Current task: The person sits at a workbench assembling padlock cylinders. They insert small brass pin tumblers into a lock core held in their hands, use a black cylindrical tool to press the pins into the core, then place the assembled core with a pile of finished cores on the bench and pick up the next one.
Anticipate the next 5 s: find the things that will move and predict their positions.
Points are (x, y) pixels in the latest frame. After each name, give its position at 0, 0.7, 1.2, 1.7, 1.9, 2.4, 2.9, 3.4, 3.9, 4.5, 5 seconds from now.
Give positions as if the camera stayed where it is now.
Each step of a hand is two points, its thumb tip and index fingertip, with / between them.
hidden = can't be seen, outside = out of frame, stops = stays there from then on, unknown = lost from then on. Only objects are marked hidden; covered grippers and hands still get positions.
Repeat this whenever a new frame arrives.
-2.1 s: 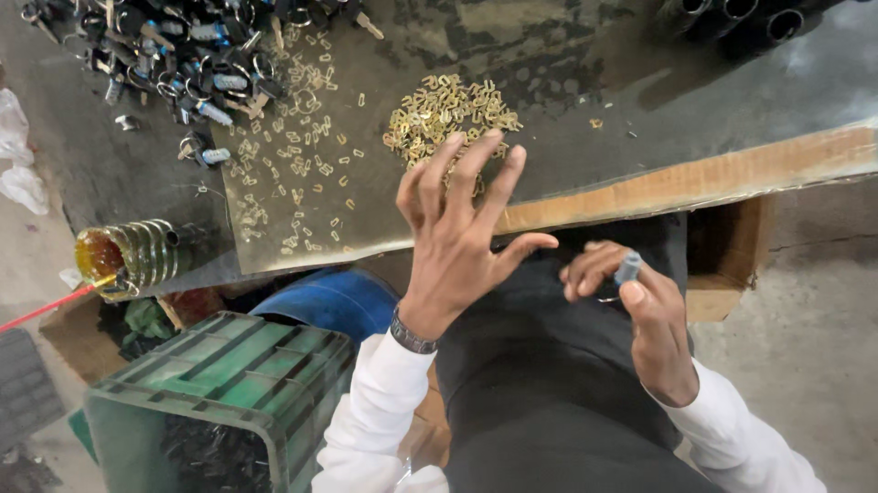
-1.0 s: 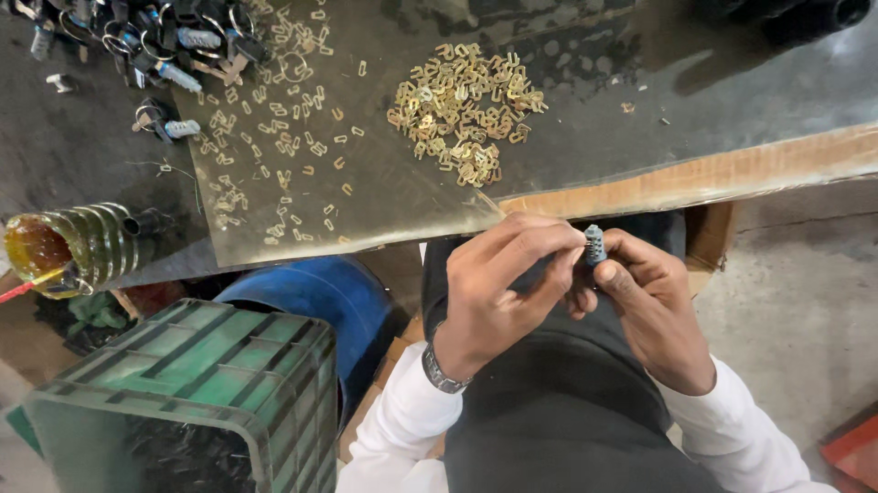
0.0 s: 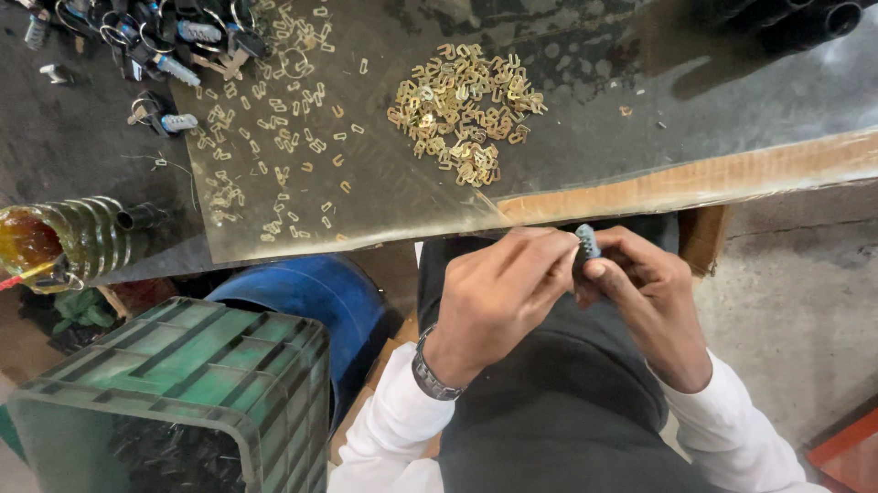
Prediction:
grey lock core with black key: (587, 244) (590, 245) (589, 245) (591, 291) (523, 266) (537, 273) (556, 250) (589, 267) (623, 274) (635, 305) hidden
black cylindrical lock housing: hidden hidden hidden hidden hidden hidden (805, 39) (788, 222) (676, 280) (651, 307) (746, 253)
left hand: (568, 257)/(567, 239) (571, 250)/(570, 234) (571, 250)/(570, 234) (581, 292)/(590, 271) (533, 279)/(549, 267) (539, 279)/(551, 270) (537, 277)/(576, 234) (562, 274)/(586, 293) (603, 281)/(607, 279) (611, 317)/(616, 306) (604, 276)/(623, 207)
right hand: (591, 261)/(577, 254) (597, 260)/(580, 266) (596, 261)/(576, 264) (603, 292)/(601, 280) (777, 360)/(711, 346) outside/(831, 482) (776, 69)/(835, 40) (816, 248)/(796, 203) (713, 256)/(701, 255) (666, 259)/(666, 291) (792, 228)/(766, 230)

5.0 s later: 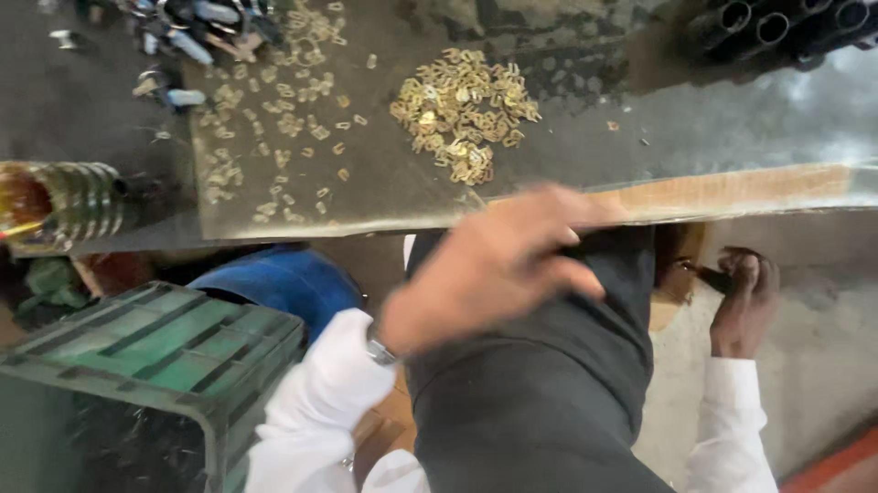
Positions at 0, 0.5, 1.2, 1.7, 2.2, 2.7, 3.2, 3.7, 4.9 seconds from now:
grey lock core with black key: hidden hidden (632, 295) (626, 281) (624, 263) (583, 255) (576, 256) (588, 263) (571, 311)
right hand: (759, 258)/(736, 259) (641, 259)/(641, 233) (636, 298)/(595, 298) (637, 285)/(595, 275) (631, 264)/(591, 257) (590, 259)/(561, 243) (578, 267)/(579, 250) (614, 265)/(583, 249) (599, 305)/(589, 303)

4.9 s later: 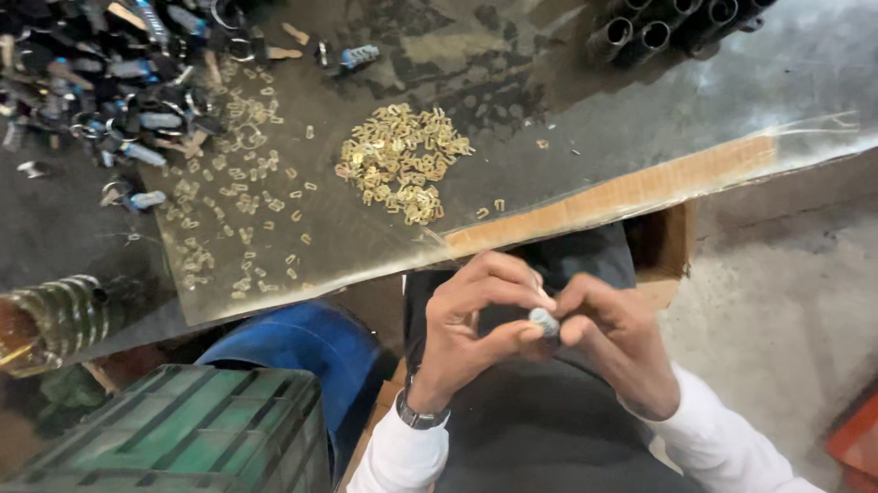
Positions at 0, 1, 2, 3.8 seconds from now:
grey lock core with black key: (543, 323) (531, 268) (585, 304) hidden
black cylindrical lock housing: hidden (739, 225) (602, 305) hidden
left hand: (540, 325)/(536, 301) (509, 293)/(536, 276) (568, 321)/(569, 296) (400, 118)/(378, 100)
right hand: (571, 312)/(565, 310) (769, 242)/(719, 207) (613, 268)/(614, 288) (598, 297)/(597, 271)

